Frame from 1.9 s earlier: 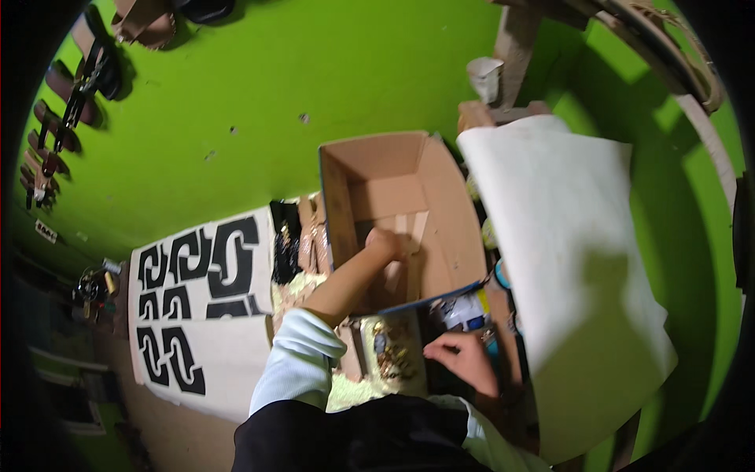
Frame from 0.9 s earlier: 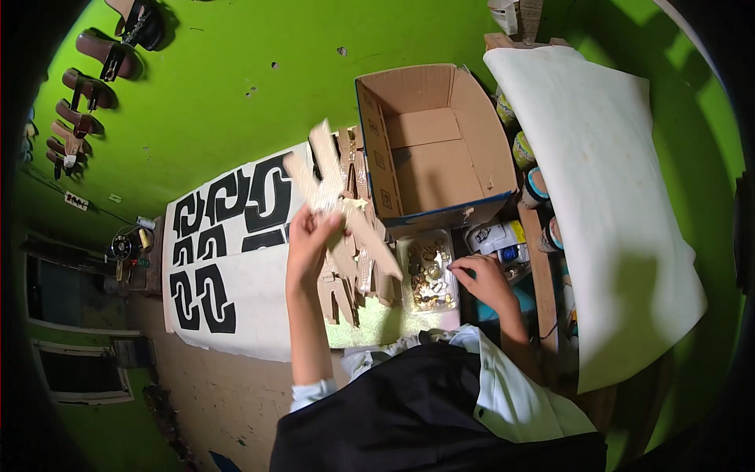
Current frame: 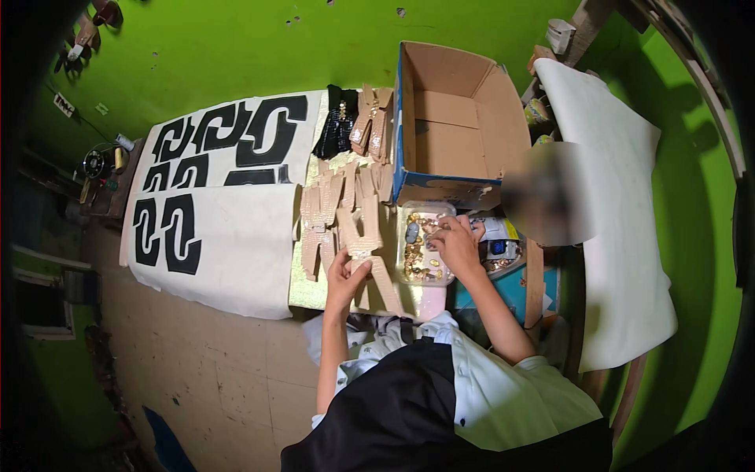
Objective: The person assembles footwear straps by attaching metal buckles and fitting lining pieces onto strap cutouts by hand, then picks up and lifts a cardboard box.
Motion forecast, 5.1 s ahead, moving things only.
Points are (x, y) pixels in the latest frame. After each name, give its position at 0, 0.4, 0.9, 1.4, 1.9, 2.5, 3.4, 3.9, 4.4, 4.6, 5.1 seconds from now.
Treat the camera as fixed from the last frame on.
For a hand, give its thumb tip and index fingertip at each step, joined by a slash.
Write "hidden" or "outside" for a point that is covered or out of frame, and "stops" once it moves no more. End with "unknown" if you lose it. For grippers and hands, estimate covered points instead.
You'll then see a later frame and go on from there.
tan H-shaped sandal strap: (362, 248) (372, 253) (380, 253) (385, 253) (395, 242) (376, 243) (385, 231) (389, 230) (398, 234) stops
small gold metal buckle: hidden hidden hidden (430, 249) (410, 262) (404, 262) (412, 259) stops
left hand: (367, 262)/(359, 245) (378, 266)/(370, 248) (388, 271)/(377, 252) (397, 271)/(365, 240) (406, 278)/(403, 261) (398, 269)/(398, 256) (416, 273)/(402, 245) (414, 271)/(408, 242) (413, 264)/(409, 244) (408, 264)/(408, 246) (402, 260)/(406, 255)
right hand: (437, 242)/(435, 241) (443, 247)/(439, 245) (438, 250)/(437, 250) (438, 252)/(439, 246) (426, 269)/(420, 261) (415, 266)/(414, 256) (420, 263)/(415, 244) (419, 261)/(414, 247) (412, 259)/(417, 252) (408, 265)/(416, 252) (416, 262)/(417, 252)

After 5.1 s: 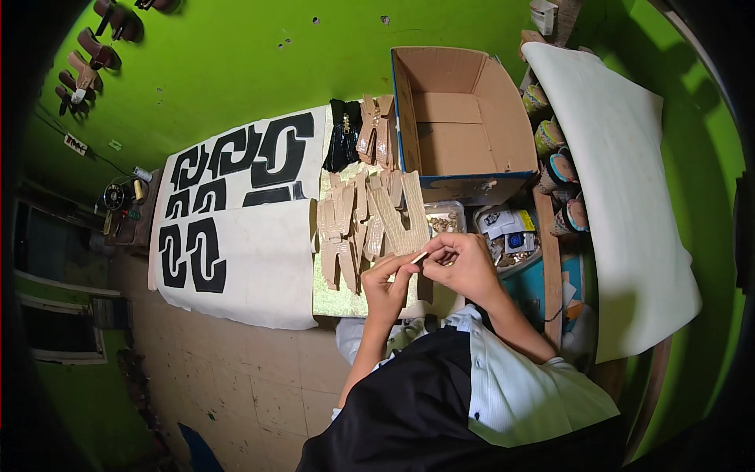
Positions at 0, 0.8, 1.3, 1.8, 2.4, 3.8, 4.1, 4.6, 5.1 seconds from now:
tan H-shaped sandal strap: (409, 240) (384, 240) (380, 243) (405, 253) (408, 246) (435, 251) (437, 247) (432, 247) (444, 259)
small gold metal buckle: (419, 258) (407, 261) (423, 262) (422, 262) (420, 263) (442, 265) (448, 269) (439, 270) (447, 279)
left hand: (413, 263)/(416, 258) (409, 271)/(412, 262) (406, 269)/(389, 243) (408, 273)/(350, 231) (410, 269)/(408, 251) (437, 284)/(425, 261) (442, 280)/(433, 261) (430, 280)/(426, 262) (425, 286)/(428, 263)
right hand: (426, 264)/(426, 254) (418, 272)/(411, 244) (426, 271)/(424, 248) (427, 254)/(420, 241) (429, 270)/(426, 253) (441, 270)/(450, 248) (446, 265)/(452, 252) (444, 274)/(446, 259) (448, 278)/(453, 267)

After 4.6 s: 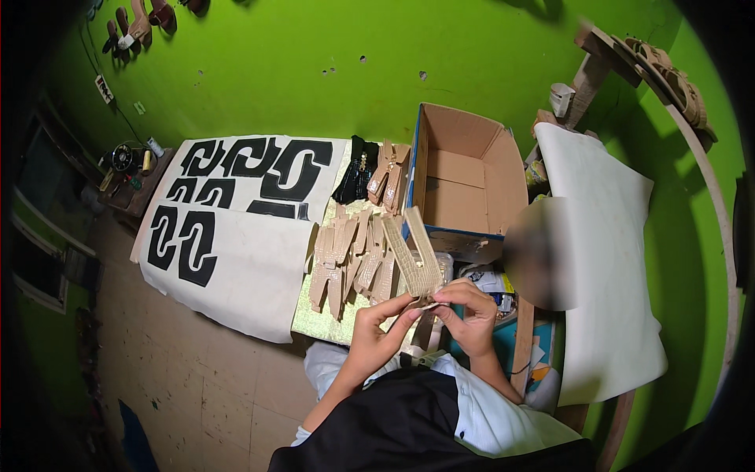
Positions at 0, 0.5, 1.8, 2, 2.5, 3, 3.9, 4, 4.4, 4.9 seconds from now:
tan H-shaped sandal strap: (425, 284) (433, 297) (422, 301) (428, 301) (411, 290) (421, 290) (423, 336) (423, 340) (424, 348) (411, 316)
left hand: (417, 312)/(416, 297) (412, 317)/(419, 298) (405, 321)/(407, 304) (405, 320)/(408, 302) (394, 304)/(395, 295) (398, 306)/(400, 297) (398, 328)/(404, 331) (398, 332)/(403, 336) (403, 341)/(402, 343) (396, 332)/(385, 343)
right hand: (431, 309)/(436, 296) (434, 314)/(440, 304) (424, 313)/(427, 303) (426, 313)/(427, 303) (423, 308)/(419, 296) (426, 297)/(446, 277) (421, 333)/(433, 318) (422, 336)/(433, 323) (425, 342)/(432, 334) (451, 291)/(424, 275)

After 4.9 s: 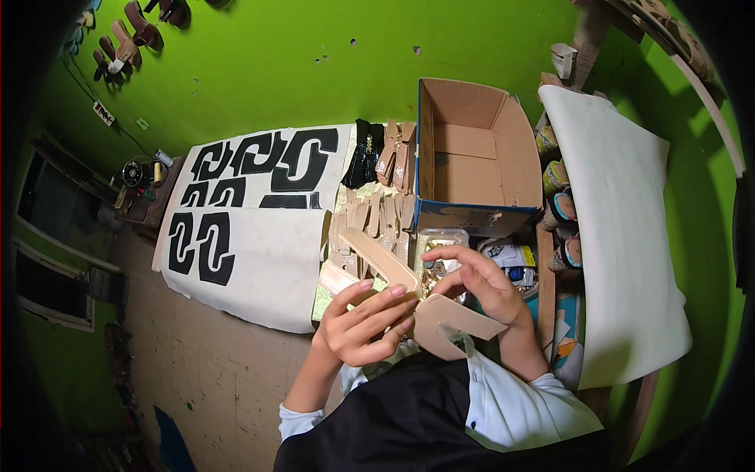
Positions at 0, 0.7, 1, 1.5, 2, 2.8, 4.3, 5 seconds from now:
tan H-shaped sandal strap: (418, 300) (394, 291) (403, 269) (409, 265) (407, 261) (402, 258) (393, 265) (392, 268)
left hand: (404, 317)/(393, 329) (378, 307)/(391, 307) (377, 282)/(378, 272) (403, 276)/(404, 261) (399, 273)/(399, 260) (398, 272)/(397, 257) (389, 272)/(386, 257) (388, 269)/(387, 262)
right hand: (456, 271)/(430, 255) (410, 293)/(403, 278) (411, 279)/(411, 267) (417, 274)/(421, 264) (416, 271)/(420, 263) (413, 262)/(435, 242) (403, 267)/(408, 242) (402, 275)/(403, 247)

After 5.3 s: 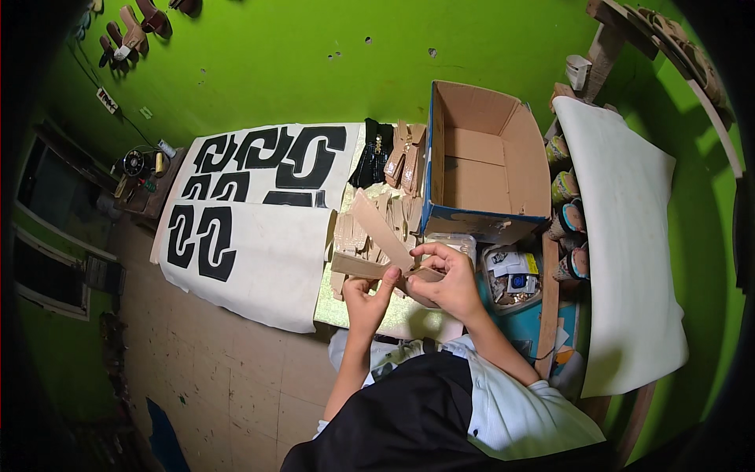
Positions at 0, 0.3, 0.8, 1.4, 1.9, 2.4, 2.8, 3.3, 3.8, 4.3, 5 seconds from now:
tan H-shaped sandal strap: (401, 270) (406, 272) (409, 266) (410, 269) (410, 270) (412, 269) (408, 272) (401, 276) (364, 261) (362, 257) (355, 248)
small gold metal buckle: hidden hidden (412, 274) hidden hidden hidden hidden hidden (367, 264) (361, 262) hidden
left hand: (394, 270)/(394, 269) (400, 271)/(399, 275) (406, 278)/(409, 271) (411, 279)/(412, 272) (409, 279)/(409, 270) (410, 281)/(409, 272) (402, 276)/(404, 278) (393, 274)/(398, 281) (345, 277)/(337, 266) (354, 276)/(351, 269) (383, 269)/(362, 243)
right hand: (411, 281)/(412, 255) (417, 282)/(417, 259) (421, 279)/(424, 249) (419, 279)/(421, 256) (417, 276)/(415, 263) (417, 276)/(415, 264) (415, 279)/(414, 266) (424, 281)/(415, 261) (374, 263)/(388, 274) (368, 259)/(371, 246) (425, 275)/(422, 268)

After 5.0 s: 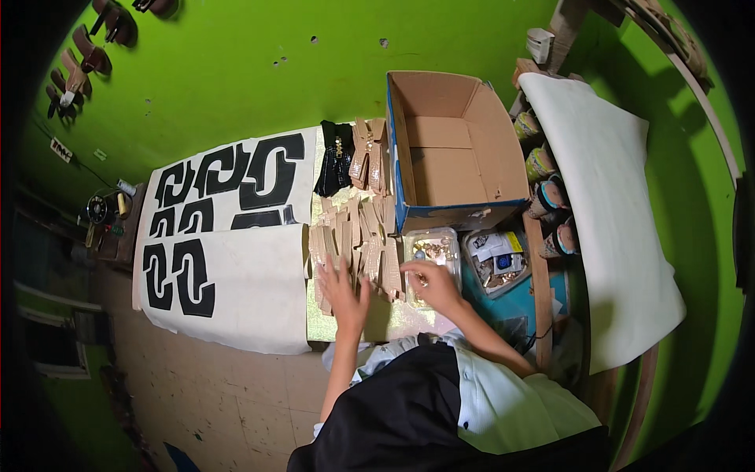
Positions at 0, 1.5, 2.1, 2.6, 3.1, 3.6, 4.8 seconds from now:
clear plastic tub of buckles: (432, 255) (495, 276) (482, 263) stops
open blue cardboard box: (451, 153) (451, 153) (451, 153) (447, 153) (455, 139) (443, 142) (472, 158)
left hand: (365, 278)/(339, 256) (452, 309)/(447, 273) (444, 295)/(452, 267) (416, 223)/(412, 197) (410, 221)/(408, 214) (385, 236)/(388, 227) (228, 304)/(177, 312)
right hand: (409, 277)/(406, 270) (503, 291)/(507, 288) (496, 291)/(511, 290) (483, 230)/(491, 199) (496, 218)/(496, 209) (489, 235)/(492, 220) (416, 447)/outside

